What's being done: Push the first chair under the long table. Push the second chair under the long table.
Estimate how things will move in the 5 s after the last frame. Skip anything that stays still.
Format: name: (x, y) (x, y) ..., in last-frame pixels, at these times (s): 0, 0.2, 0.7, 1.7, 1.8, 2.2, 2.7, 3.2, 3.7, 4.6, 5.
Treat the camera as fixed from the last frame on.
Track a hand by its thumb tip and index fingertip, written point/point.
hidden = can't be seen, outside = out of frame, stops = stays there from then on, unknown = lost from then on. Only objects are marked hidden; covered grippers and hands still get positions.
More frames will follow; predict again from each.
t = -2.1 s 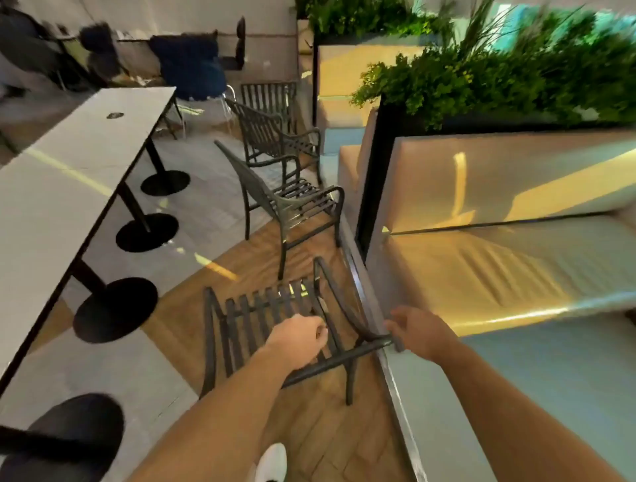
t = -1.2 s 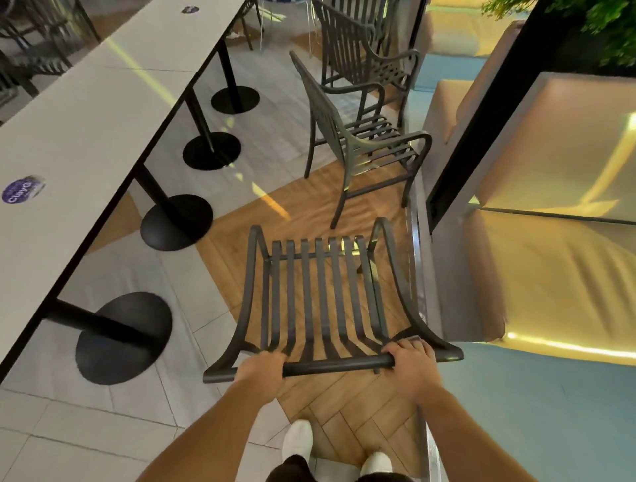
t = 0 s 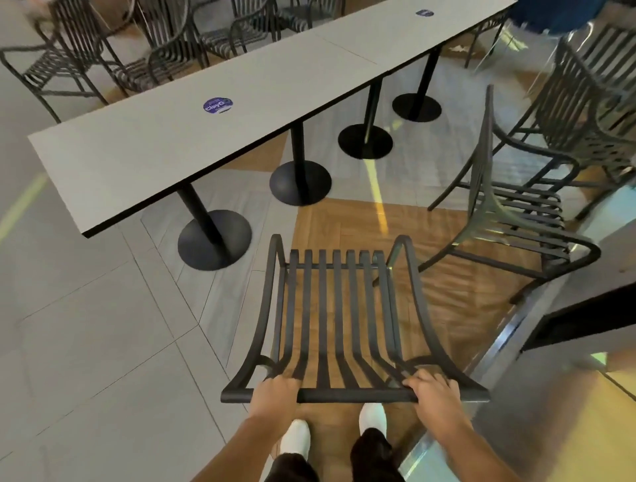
dark slatted armchair: (340, 328) (343, 323) (317, 321) (301, 290) (296, 286) (263, 262) (236, 242) (226, 238) (281, 187) stops
left hand: (297, 390)/(301, 385) (303, 391)/(310, 387) (296, 402)/(304, 392) (300, 362)/(303, 351) (293, 355)/(296, 346) (254, 319)/(257, 312) (221, 289)/(225, 284) (213, 276)/(212, 273) (279, 200)/(277, 201) (433, 131)/(429, 138) (476, 116)/(471, 123)
right hand: (421, 393)/(402, 373) (427, 376)/(405, 358) (415, 344)/(388, 336) (379, 285)/(364, 288) (371, 280)/(356, 282) (333, 251)/(317, 254) (299, 227)/(284, 230) (280, 229)/(270, 225) (295, 179)/(299, 182) (471, 137)/(471, 145) (496, 133)/(497, 140)

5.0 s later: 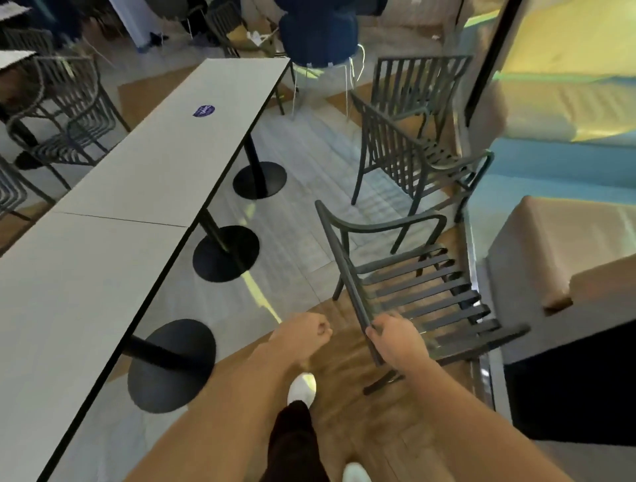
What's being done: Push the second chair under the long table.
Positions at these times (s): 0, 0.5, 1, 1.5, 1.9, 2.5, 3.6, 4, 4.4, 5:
dark slatted armchair: (407, 293) (403, 302) (405, 311) (401, 312) (390, 312) (385, 323) (360, 357) (344, 372) (339, 402) (330, 403)
left hand: (330, 326)/(328, 328) (333, 250)/(347, 240) (335, 247)/(342, 253) (334, 258)/(338, 264) (336, 297)/(341, 299) (361, 344)/(361, 346) (434, 436)/(424, 433) (451, 433)/(439, 433) (460, 440)/(450, 436) (441, 446)/(429, 438)
right hand: (367, 326)/(373, 323) (341, 299)/(357, 295) (360, 304)/(364, 286) (366, 320)/(369, 296) (397, 353)/(385, 328) (453, 377)/(425, 357) (485, 353)/(451, 371) (461, 327)/(444, 365) (445, 333)/(429, 360) (438, 371)/(420, 374)

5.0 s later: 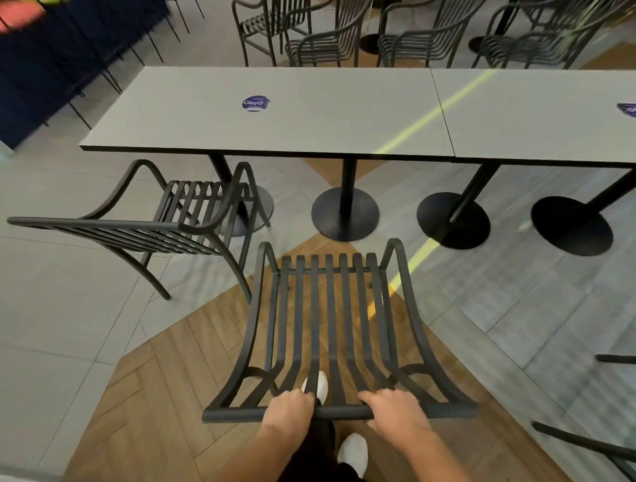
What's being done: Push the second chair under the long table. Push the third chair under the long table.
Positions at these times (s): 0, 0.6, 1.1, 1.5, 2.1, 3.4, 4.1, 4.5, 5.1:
dark slatted armchair: (333, 338) (328, 261) (330, 209) (332, 194) (334, 185) hidden hidden hidden hidden
left hand: (301, 409)/(307, 400) (299, 325)/(305, 318) (308, 266)/(313, 264) (311, 246)/(316, 246) (354, 239)/(349, 235) outside outside outside outside
right hand: (368, 414)/(362, 395) (365, 326)/(353, 321) (369, 268)/(355, 262) (369, 247)/(357, 244) (394, 226)/(401, 232) outside outside outside outside

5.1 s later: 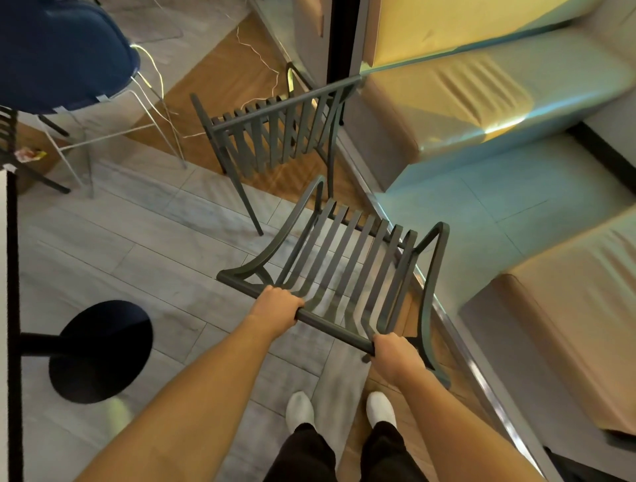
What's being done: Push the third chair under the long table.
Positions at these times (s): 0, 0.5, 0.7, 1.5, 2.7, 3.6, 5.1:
dark slatted armchair: (343, 278) (366, 292) (373, 304) (359, 298) (400, 425) (428, 478) outside
left hand: (295, 311)/(295, 306) (317, 342)/(327, 333) (338, 368)/(345, 356) (365, 371)/(363, 359) (464, 469)/(444, 455) outside/(477, 480) outside
right hand: (373, 351)/(373, 352) (419, 360)/(417, 362) (437, 353)/(434, 356) (429, 301)/(423, 303) (425, 333)/(421, 344) (446, 388)/(439, 395) outside

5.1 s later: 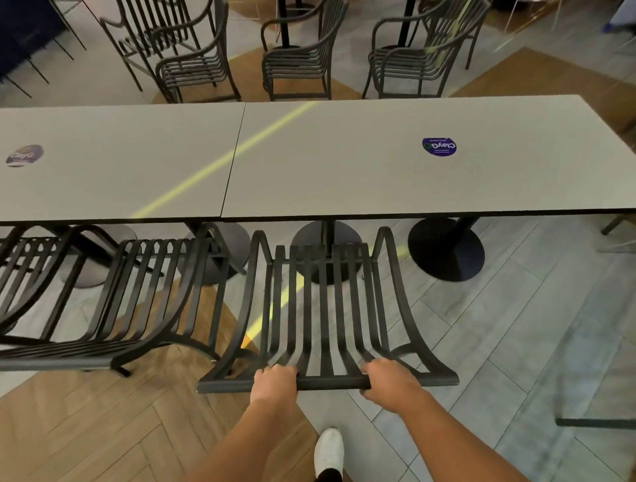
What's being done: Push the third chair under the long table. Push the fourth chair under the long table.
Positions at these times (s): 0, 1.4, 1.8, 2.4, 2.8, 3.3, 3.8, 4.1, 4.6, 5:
dark slatted armchair: (326, 316) (313, 305) stops
left hand: (289, 385)/(296, 373) outside outside outside outside outside outside outside outside outside
right hand: (362, 389)/(363, 376) outside outside outside outside outside outside outside outside outside

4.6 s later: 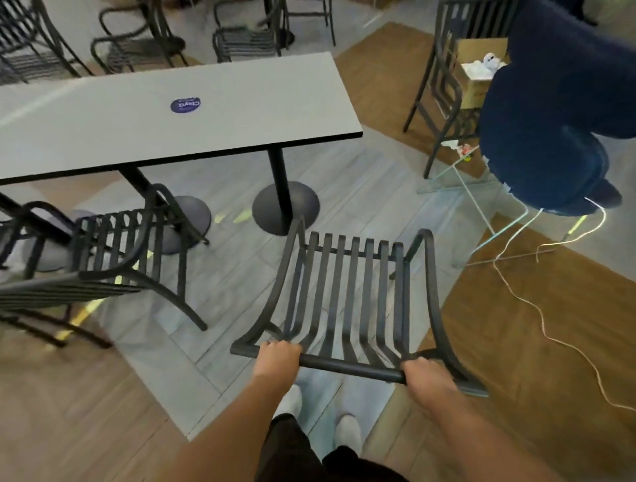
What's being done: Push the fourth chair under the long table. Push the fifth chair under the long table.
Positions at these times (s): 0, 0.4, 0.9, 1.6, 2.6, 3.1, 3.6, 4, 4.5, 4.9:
dark slatted armchair: (353, 308) (317, 305) (294, 288) (276, 242) (273, 229) (273, 229) (273, 229) (273, 229) hidden hidden
left hand: (286, 352)/(293, 353) (259, 367)/(267, 364) (230, 346)/(241, 343) (214, 275)/(225, 271) (279, 194)/(276, 197) (345, 131)/(342, 138) (359, 85)/(355, 92) (350, 40)/(345, 49) (362, 24)/(358, 34) (355, 17)/(352, 27)
right hand: (416, 373)/(406, 374) (386, 356)/(376, 355) (353, 326)/(345, 327) (321, 255)/(315, 257) (325, 192)/(337, 196) (398, 131)/(402, 137) (406, 76)/(411, 84) (394, 28)/(397, 35) (397, 21)/(401, 28) (381, 16)/(385, 22)

